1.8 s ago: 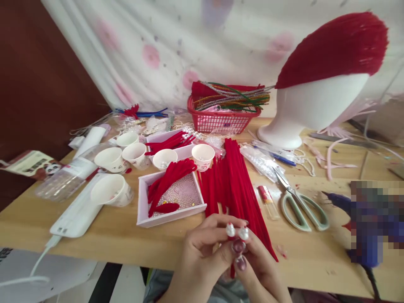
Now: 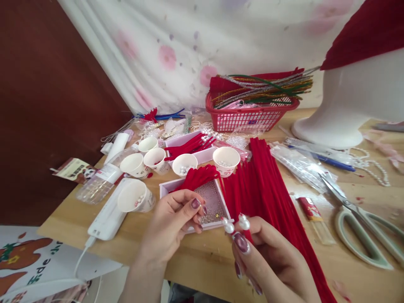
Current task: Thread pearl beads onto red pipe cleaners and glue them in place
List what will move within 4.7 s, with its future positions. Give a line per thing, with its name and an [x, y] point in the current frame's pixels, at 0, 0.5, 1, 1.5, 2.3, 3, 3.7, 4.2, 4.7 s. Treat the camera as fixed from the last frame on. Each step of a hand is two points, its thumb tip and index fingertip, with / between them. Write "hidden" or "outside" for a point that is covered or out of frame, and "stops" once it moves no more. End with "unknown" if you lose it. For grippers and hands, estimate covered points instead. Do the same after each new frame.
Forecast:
red pipe cleaner with pearl beads: [241, 236] [240, 238] [239, 240] [238, 243] [236, 243] [240, 249] [243, 243] [258, 239] [247, 233]
small pearl bead: [203, 205] [197, 200] [204, 212] [209, 224] [209, 227] [211, 239] [216, 234] hidden hidden
left hand: [206, 198]/[202, 205] [199, 197]/[196, 202] [204, 210]/[201, 214] [209, 224]/[204, 224] [214, 228]/[205, 227] [211, 246]/[205, 239] [216, 243]/[216, 231] [239, 236]/[241, 234] [207, 206]/[216, 205]

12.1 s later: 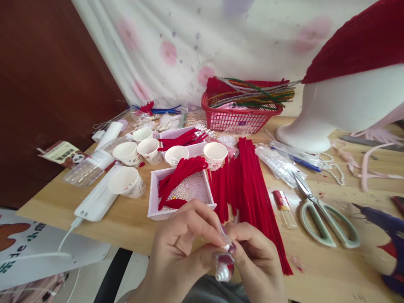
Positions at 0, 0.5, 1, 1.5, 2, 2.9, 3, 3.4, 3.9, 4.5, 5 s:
red pipe cleaner with pearl beads: [226, 264] [215, 256] [213, 249] [214, 247] [216, 246] [237, 232] [239, 229] [235, 223] [233, 222] [242, 231] [241, 230]
small pearl bead: [211, 233] [209, 236] [208, 225] [209, 221] [209, 219] hidden hidden hidden hidden hidden hidden
left hand: [228, 251]/[226, 248] [213, 234]/[210, 237] [207, 219]/[213, 227] [207, 214]/[210, 217] [209, 209]/[212, 222] [207, 204]/[208, 208] [221, 213]/[219, 215] [245, 218]/[249, 216] [237, 224]/[245, 232] [236, 236]/[241, 239] [229, 231]/[237, 230]
right hand: [225, 238]/[221, 244] [214, 247]/[198, 245] [212, 237]/[199, 233] [214, 234]/[200, 230] [215, 233]/[201, 236] [243, 218]/[238, 213] [246, 217]/[240, 212] [247, 225]/[241, 219] [260, 224]/[260, 200] [259, 212]/[255, 224] [254, 227]/[246, 223]

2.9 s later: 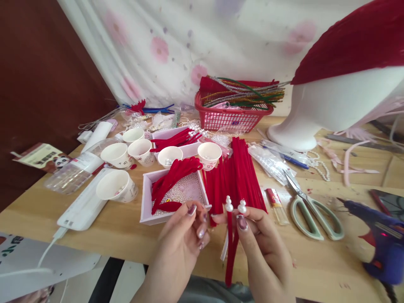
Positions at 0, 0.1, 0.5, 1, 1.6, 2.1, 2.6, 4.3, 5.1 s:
red pipe cleaner with pearl beads: [233, 234] [235, 231] [231, 225] [229, 224] [238, 232] [236, 231] [238, 232] [213, 224] [209, 241]
blue hot glue gun: [380, 231] [380, 231] [380, 231] [380, 231] [380, 231] [380, 231] [380, 231] outside [318, 246]
left hand: [203, 207]/[204, 211] [217, 216]/[214, 217] [240, 219]/[244, 216] [233, 225]/[241, 233] [232, 237]/[237, 239] [225, 233]/[233, 230] [224, 234]/[233, 233] [220, 223]/[222, 226] [224, 241]/[231, 263]
right hand: [239, 219]/[233, 215] [241, 218]/[236, 213] [243, 227]/[237, 220] [256, 224]/[256, 201] [254, 213]/[250, 225] [250, 228]/[241, 225] [257, 217]/[252, 226] [380, 252]/[398, 268] [326, 261]/[315, 272]

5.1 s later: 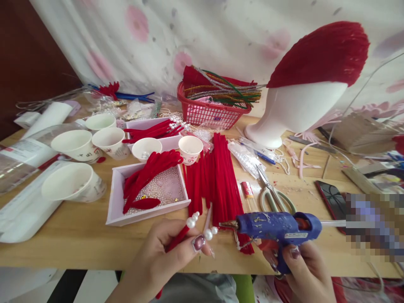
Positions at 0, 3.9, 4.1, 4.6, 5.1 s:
red pipe cleaner with pearl beads: [186, 236] [190, 234] [191, 228] [207, 229] [209, 228]
blue hot glue gun: [281, 229] [280, 225] [293, 234] [337, 214] [322, 212]
left hand: [202, 234]/[208, 254] [208, 238]/[208, 257] [209, 230]/[209, 251] [220, 222]/[220, 245] [225, 217]/[228, 225]
right hand: [287, 241]/[277, 250] [286, 239]/[280, 259] [301, 247]/[291, 260] [310, 209]/[318, 223] [237, 235]/[226, 228]

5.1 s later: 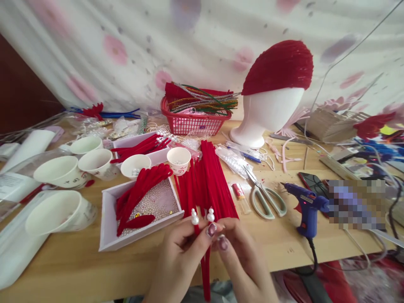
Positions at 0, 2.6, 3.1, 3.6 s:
red pipe cleaner with pearl beads: [203, 236] [204, 261] stops
left hand: [216, 223]/[221, 230] [189, 220]/[193, 227] [190, 224]/[192, 226] [194, 225]/[194, 230]

